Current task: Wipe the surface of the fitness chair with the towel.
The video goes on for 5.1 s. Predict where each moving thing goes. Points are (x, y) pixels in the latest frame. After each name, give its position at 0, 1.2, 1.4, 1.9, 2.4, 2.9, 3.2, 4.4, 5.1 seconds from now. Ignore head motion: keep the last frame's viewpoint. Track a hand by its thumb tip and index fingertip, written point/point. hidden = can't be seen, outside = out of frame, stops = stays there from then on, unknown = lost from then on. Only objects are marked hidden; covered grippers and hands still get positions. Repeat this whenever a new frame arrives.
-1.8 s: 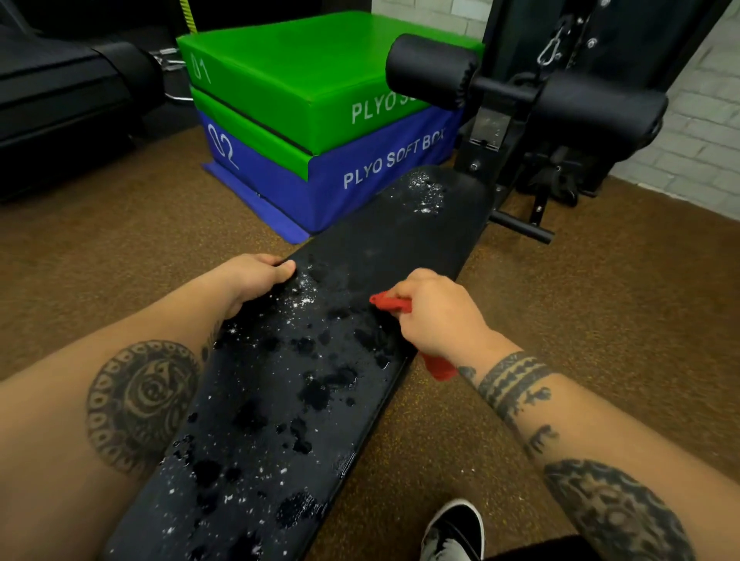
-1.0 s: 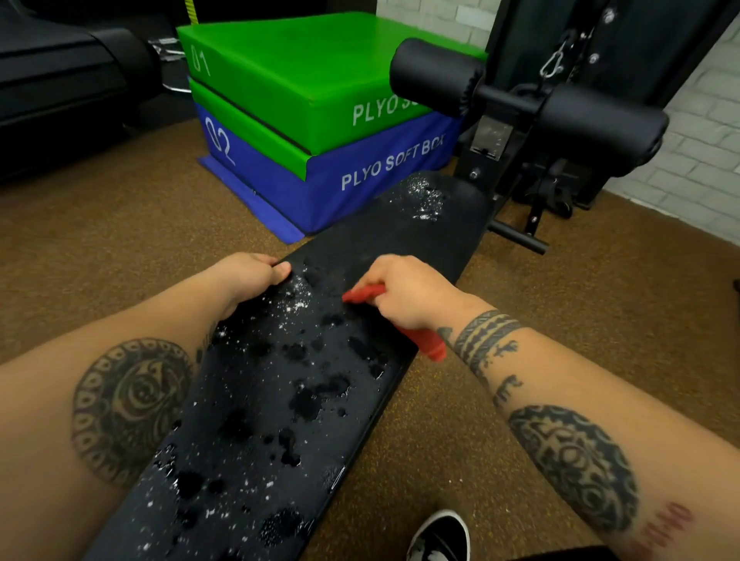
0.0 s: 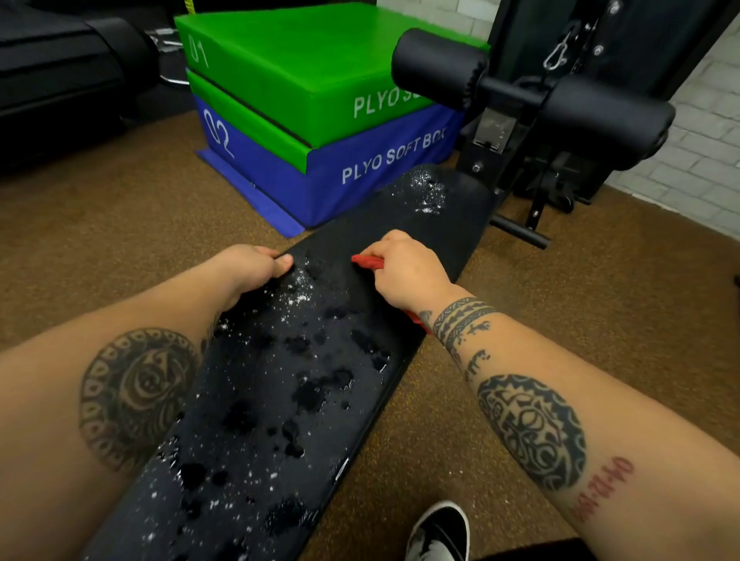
red towel: (379, 272) (409, 367) (428, 419) (425, 336) (439, 328) (393, 355) (420, 410) (313, 282) (301, 233)
left hand: (293, 256)/(285, 257) (294, 254)/(292, 255) (294, 253)/(287, 254) (304, 249)/(285, 232) (384, 280)/(393, 259) (338, 261)/(351, 247) (276, 244)/(290, 239) (323, 288)/(334, 273) (309, 227)/(310, 225)
right hand: (373, 269)/(352, 261) (402, 362)/(370, 344) (401, 395)/(371, 383) (403, 309)/(413, 319) (431, 291)/(439, 276) (364, 308)/(366, 299) (360, 375)/(355, 371) (360, 258)/(366, 239) (360, 249)/(365, 239)

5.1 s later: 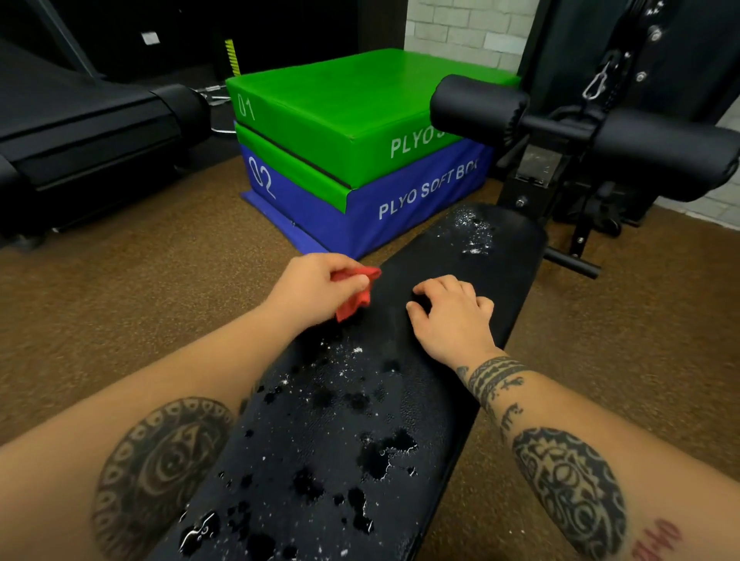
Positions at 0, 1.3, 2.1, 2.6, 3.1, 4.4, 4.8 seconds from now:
red towel: (356, 289) (377, 316) (387, 277) (399, 270) (404, 254) (288, 318) (346, 287)
left hand: (364, 283)/(365, 281) (384, 326)/(384, 314) (392, 273)/(384, 269) (407, 267)/(409, 254) (413, 261)/(403, 249) (292, 312)/(297, 321) (341, 211)/(364, 256)
right hand: (412, 300)/(415, 288) (419, 297)/(417, 280) (424, 286)/(416, 268) (424, 286)/(415, 268) (424, 286)/(415, 269) (429, 287)/(419, 272) (374, 273)/(370, 252)

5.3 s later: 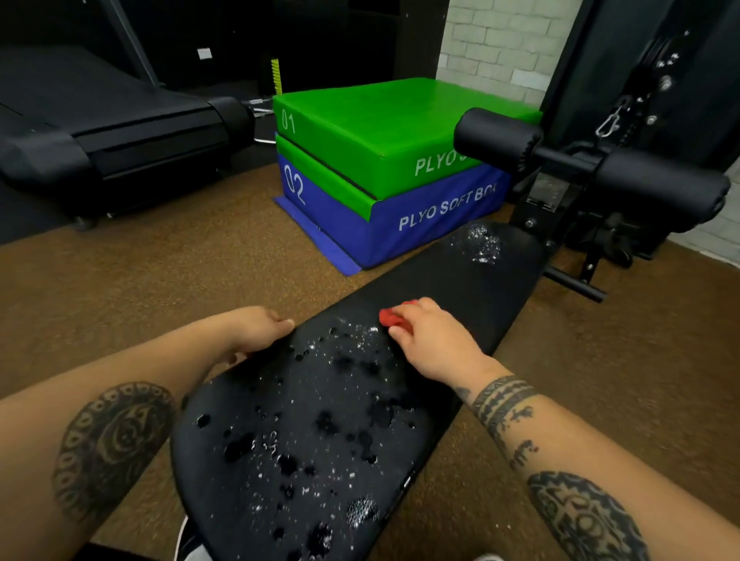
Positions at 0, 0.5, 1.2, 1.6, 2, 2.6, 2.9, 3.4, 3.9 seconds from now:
red towel: (394, 319) (405, 350) (408, 332) (394, 356) (397, 432) (410, 440) (421, 405) (422, 430) (405, 415)
left hand: (293, 323)/(284, 336) (298, 323)/(296, 333) (299, 325)/(295, 330) (299, 324)/(294, 329) (298, 322)/(287, 325) (310, 335)/(294, 338) stops
right hand: (392, 330)/(390, 313) (395, 345)/(383, 342) (399, 336)/(401, 329) (392, 355)/(381, 350) (397, 447)/(376, 441) (401, 449)/(387, 428) (416, 424)/(411, 397) (419, 434)/(414, 409) (399, 414)/(393, 396)

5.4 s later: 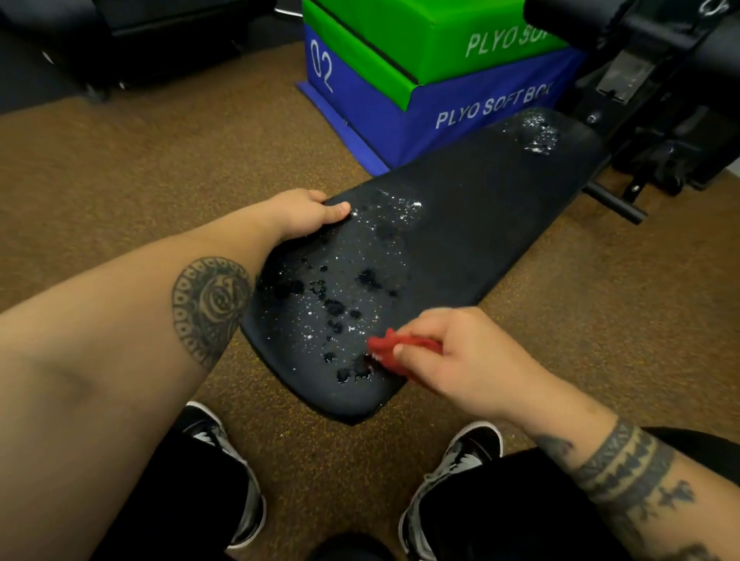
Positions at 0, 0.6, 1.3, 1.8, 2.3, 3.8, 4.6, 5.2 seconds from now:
red towel: (397, 349) (385, 384) (419, 266) (299, 53) (266, 112) (461, 188) (404, 178) (371, 143)
left hand: (351, 203)/(324, 200) (356, 203)/(329, 202) (336, 147)/(332, 164) (269, 8)/(242, 19) (240, 107)/(229, 93) (321, 180)/(316, 196) (322, 189)/(319, 211) (355, 77)/(372, 114)
right hand: (394, 347)/(380, 341) (383, 390)/(359, 373) (411, 209)/(404, 231) outside/(317, 11) (286, 38)/(292, 51) (449, 167)/(471, 157) (402, 153)/(400, 148) (381, 118)/(378, 113)

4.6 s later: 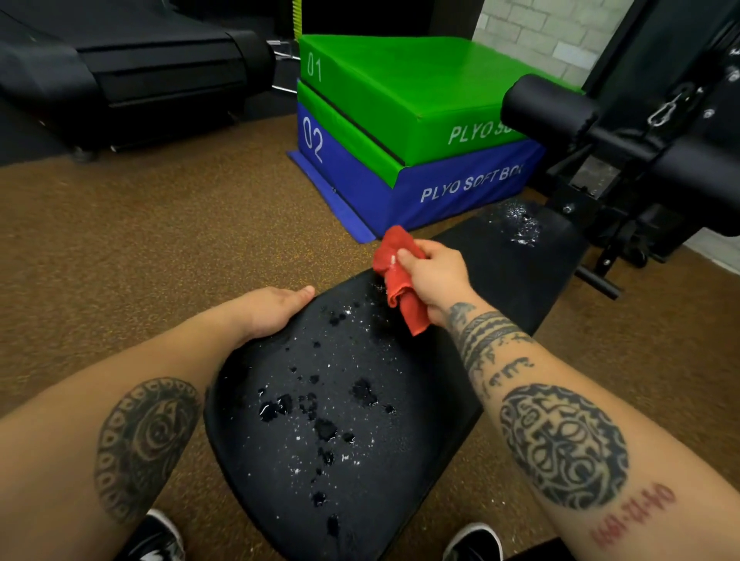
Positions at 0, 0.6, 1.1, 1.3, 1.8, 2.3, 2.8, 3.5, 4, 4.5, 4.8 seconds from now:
red towel: (400, 278) (368, 245) (374, 298) (381, 309) (374, 279) (373, 260) (388, 265) (354, 312) (346, 303) (368, 325) (359, 330)
left hand: (315, 286)/(310, 301) (355, 188)/(369, 217) (395, 301)/(393, 288) (398, 318)/(400, 300) (397, 279)/(389, 265) (394, 250)/(380, 245) (409, 259)/(400, 252) (373, 320)/(364, 306) (371, 296)/(350, 288) (398, 326)/(384, 314) (378, 332)/(369, 316)
right hand: (398, 253)/(396, 248) (378, 222)/(375, 215) (407, 270)/(408, 250) (407, 267)/(409, 247) (421, 263)/(410, 245) (424, 265)/(418, 241) (426, 266)/(435, 229) (426, 267)/(433, 232) stops

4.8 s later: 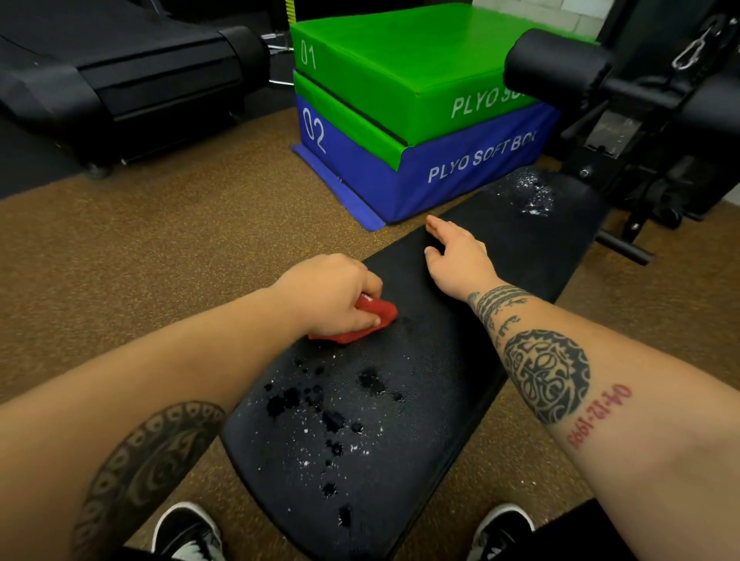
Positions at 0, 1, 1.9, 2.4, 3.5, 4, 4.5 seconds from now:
red towel: (362, 318) (315, 254) (410, 305) (432, 345) (411, 402) outside outside
left hand: (381, 318)/(371, 303) (333, 215)/(315, 225) (314, 290)/(302, 311) (314, 289)/(298, 303) (311, 293)/(295, 303) (314, 291)/(294, 307) (309, 290)/(296, 313)
right hand: (428, 247)/(432, 214) (427, 245)/(427, 216) (403, 310)/(396, 291) (415, 330)/(404, 314) (390, 382)/(393, 369) outside outside

